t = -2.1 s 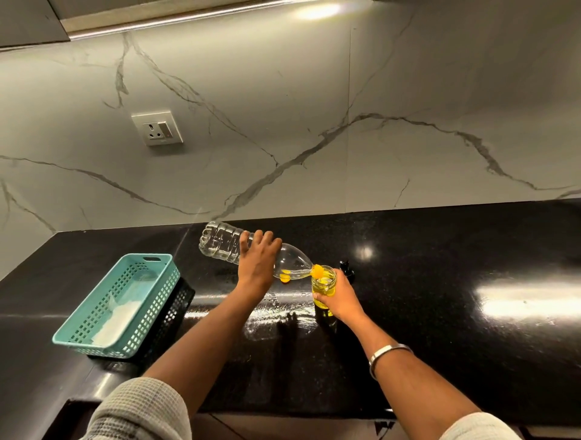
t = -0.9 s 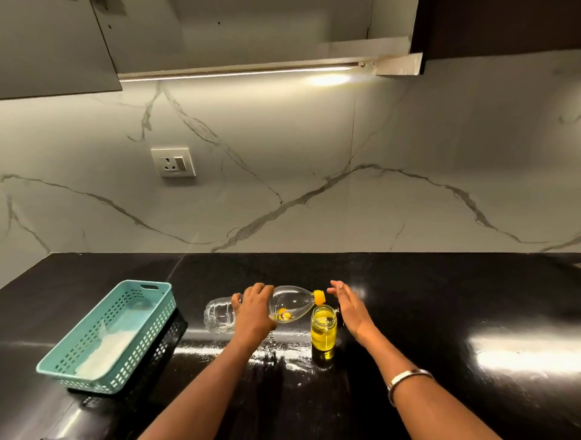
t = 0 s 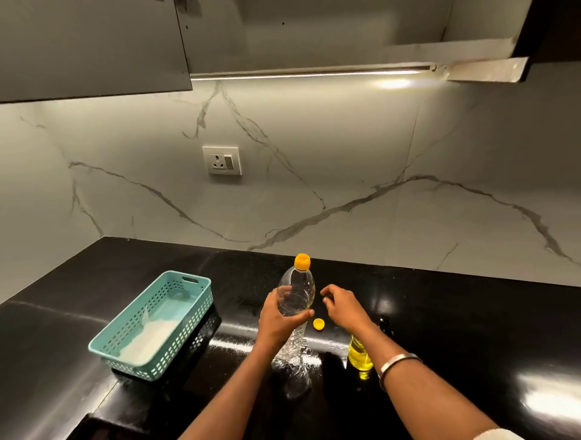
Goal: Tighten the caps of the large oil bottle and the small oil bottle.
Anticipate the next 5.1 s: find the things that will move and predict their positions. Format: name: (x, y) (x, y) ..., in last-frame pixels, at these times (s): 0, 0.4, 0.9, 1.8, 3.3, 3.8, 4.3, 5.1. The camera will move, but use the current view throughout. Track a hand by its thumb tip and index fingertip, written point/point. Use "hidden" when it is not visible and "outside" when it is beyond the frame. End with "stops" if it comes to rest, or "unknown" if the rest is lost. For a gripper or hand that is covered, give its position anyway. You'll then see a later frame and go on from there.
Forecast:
large clear plastic oil bottle: (295, 308) (290, 304) (291, 307) (291, 312) (290, 313) (290, 313) (292, 301) (301, 281)
yellow bottle cap: (319, 324) hidden hidden (290, 258) (285, 265) (286, 265) (288, 253) (299, 239)
left hand: (313, 315)/(295, 292) (308, 313)/(289, 291) (308, 316)/(290, 294) (309, 319)/(292, 297) (310, 318)/(291, 295) (308, 320)/(291, 298) (311, 303)/(292, 285) (312, 295)/(288, 294)
right hand: (325, 298)/(321, 293) (311, 324)/(306, 316) (310, 321)/(308, 317) (293, 262)/(294, 254) (289, 266)/(284, 260) (284, 268)/(285, 261) (323, 273)/(315, 264) (349, 297)/(344, 289)

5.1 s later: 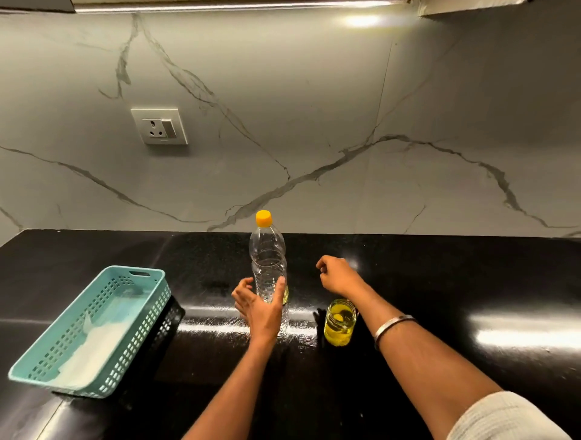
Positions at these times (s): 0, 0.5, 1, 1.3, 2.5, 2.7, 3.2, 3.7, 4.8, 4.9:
black spray cap: hidden (358, 298) (354, 301) (355, 285) (339, 311) stops
left hand: (283, 281)/(256, 281) (321, 295)/(323, 301) (328, 293)/(336, 302) (341, 299)/(340, 302) (355, 334)/(330, 302) (354, 334)/(339, 307) (356, 333)/(338, 302) (357, 331)/(343, 305) (308, 349)/(294, 324) (301, 347)/(288, 325)
right hand: (323, 275)/(317, 266) (360, 307)/(350, 287) (349, 314)/(349, 295) (350, 298)/(345, 276) (328, 324)/(339, 291) (348, 326)/(333, 300) (349, 326)/(341, 302) (346, 325)/(340, 303) (317, 310)/(325, 268) (309, 298)/(314, 267)

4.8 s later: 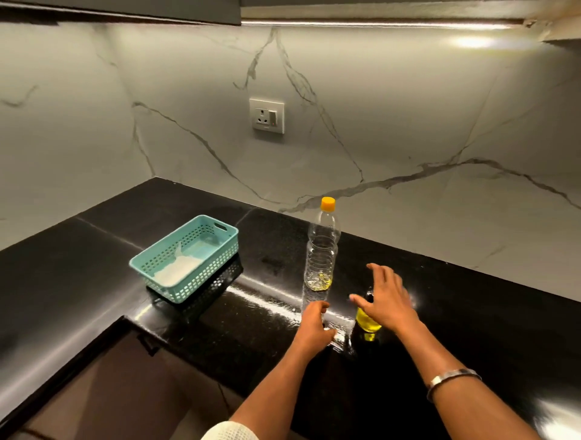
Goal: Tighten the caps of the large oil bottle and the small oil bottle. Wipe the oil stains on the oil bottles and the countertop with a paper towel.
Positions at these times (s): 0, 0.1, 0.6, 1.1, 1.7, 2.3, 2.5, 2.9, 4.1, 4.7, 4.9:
white paper towel: (177, 269) (177, 269) (177, 269) (177, 269) (173, 273) (171, 274) (170, 273) (171, 255) (341, 273) (370, 242) (354, 235)
left hand: (333, 330)/(326, 306) (327, 325)/(321, 303) (255, 299)/(252, 283) (162, 263)/(160, 249) (156, 257)/(162, 251) (151, 255)/(159, 250) (149, 256)/(156, 251) (147, 252)/(147, 245) (317, 268)/(321, 263) (342, 247)/(305, 223) (343, 241)/(310, 223)
right hand: (351, 296)/(369, 264) (346, 282)/(359, 259) (260, 284)/(258, 270) (169, 257)/(170, 248) (183, 272)/(182, 264) (183, 263)/(181, 264) (185, 260)/(183, 262) (185, 243)/(185, 244) (354, 261)/(347, 261) (379, 239)/(374, 238) (357, 227)/(350, 229)

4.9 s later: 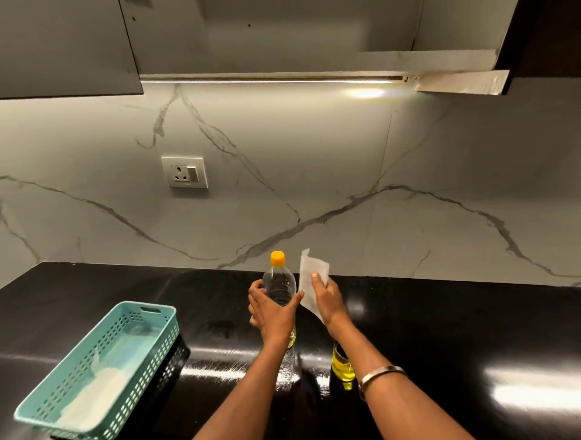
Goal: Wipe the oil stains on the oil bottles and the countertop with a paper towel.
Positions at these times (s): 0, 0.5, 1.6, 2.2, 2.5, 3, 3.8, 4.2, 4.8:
large clear plastic oil bottle: (281, 298) (290, 304) (302, 304) (299, 302) (299, 292) (297, 277) (273, 237) (259, 233) (269, 242)
yellow bottle cap: (278, 258) (279, 246) (326, 235) (326, 232) (297, 216) (295, 196) (214, 173) (225, 177) (241, 182)
white paper towel: (312, 283) (302, 267) (321, 273) (322, 277) (310, 274) (297, 294) (289, 301) (283, 299) (292, 300)
left hand: (303, 293)/(264, 282) (301, 302)/(284, 276) (322, 297)/(314, 286) (317, 285)/(310, 276) (313, 280)/(301, 268) (307, 266)/(296, 246) (278, 231)/(255, 215) (275, 240)/(241, 215) (285, 247)/(250, 223)
right hand: (313, 274)/(305, 276) (309, 264)/(293, 264) (337, 261)/(311, 262) (331, 263)/(306, 267) (322, 260)/(295, 266) (316, 270)/(288, 279) (313, 285)/(285, 283) (306, 292)/(284, 288) (320, 286)/(295, 278)

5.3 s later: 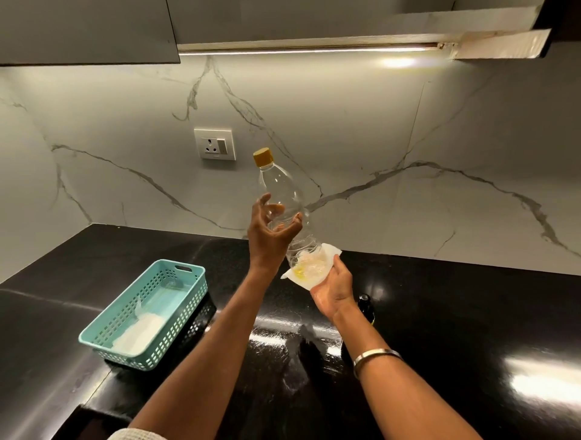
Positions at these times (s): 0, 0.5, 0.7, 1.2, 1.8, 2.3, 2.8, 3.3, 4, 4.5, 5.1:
large clear plastic oil bottle: (287, 216) (286, 222) (284, 226) (265, 250) (261, 251) (230, 246) (233, 246) (237, 248) (233, 250) (234, 246) (243, 250)
yellow bottle cap: (263, 157) (261, 173) (267, 179) (258, 206) (254, 210) (220, 204) (222, 205) (226, 207) (221, 209) (222, 205) (244, 205)
white paper towel: (311, 267) (305, 275) (300, 283) (312, 283) (310, 278) (263, 287) (278, 282) (310, 285) (313, 285) (249, 310) (238, 307)
left hand: (302, 218)/(272, 195) (301, 226)/(269, 205) (299, 233)/(267, 209) (281, 253)/(254, 231) (275, 252)/(251, 234) (243, 246)/(217, 229) (246, 247)/(221, 230) (248, 250)/(225, 232) (244, 252)/(221, 234) (245, 249)/(222, 231) (256, 252)/(232, 232)
right hand: (334, 255)/(312, 248) (326, 262)/(304, 259) (315, 268)/(297, 266) (314, 285)/(311, 280) (313, 286)/(311, 281) (251, 302)/(257, 286) (270, 296)/(273, 280) (310, 289)/(309, 285) (316, 292)/(314, 289) (256, 318)/(250, 311) (248, 311)/(239, 304)

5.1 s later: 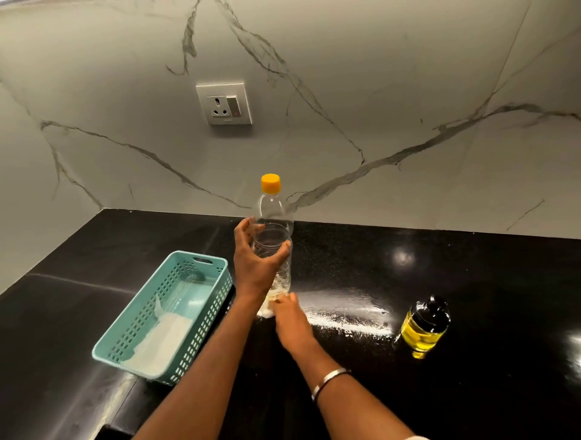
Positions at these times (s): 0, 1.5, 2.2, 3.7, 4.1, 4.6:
large clear plastic oil bottle: (272, 240) (304, 253) stops
yellow bottle cap: (271, 183) (299, 203) stops
small glass oil bottle: (422, 332) (422, 332) (422, 332) (430, 331) (426, 313) (465, 314)
black spray cap: (431, 313) (431, 313) (431, 313) (437, 310) (434, 288) (478, 284)
white paper towel: (271, 304) (313, 346) (459, 368) (460, 330) (456, 317) (472, 343)
left hand: (289, 244)/(256, 219) (328, 272)/(272, 254) (415, 350)/(392, 318) (460, 353)/(434, 318) (458, 341)/(432, 302) (504, 352)/(482, 301)
right hand: (282, 309)/(270, 300) (332, 350)/(311, 345) (473, 387)/(456, 370) (466, 324)/(441, 322) (467, 314)/(440, 310) (496, 309)/(452, 298)

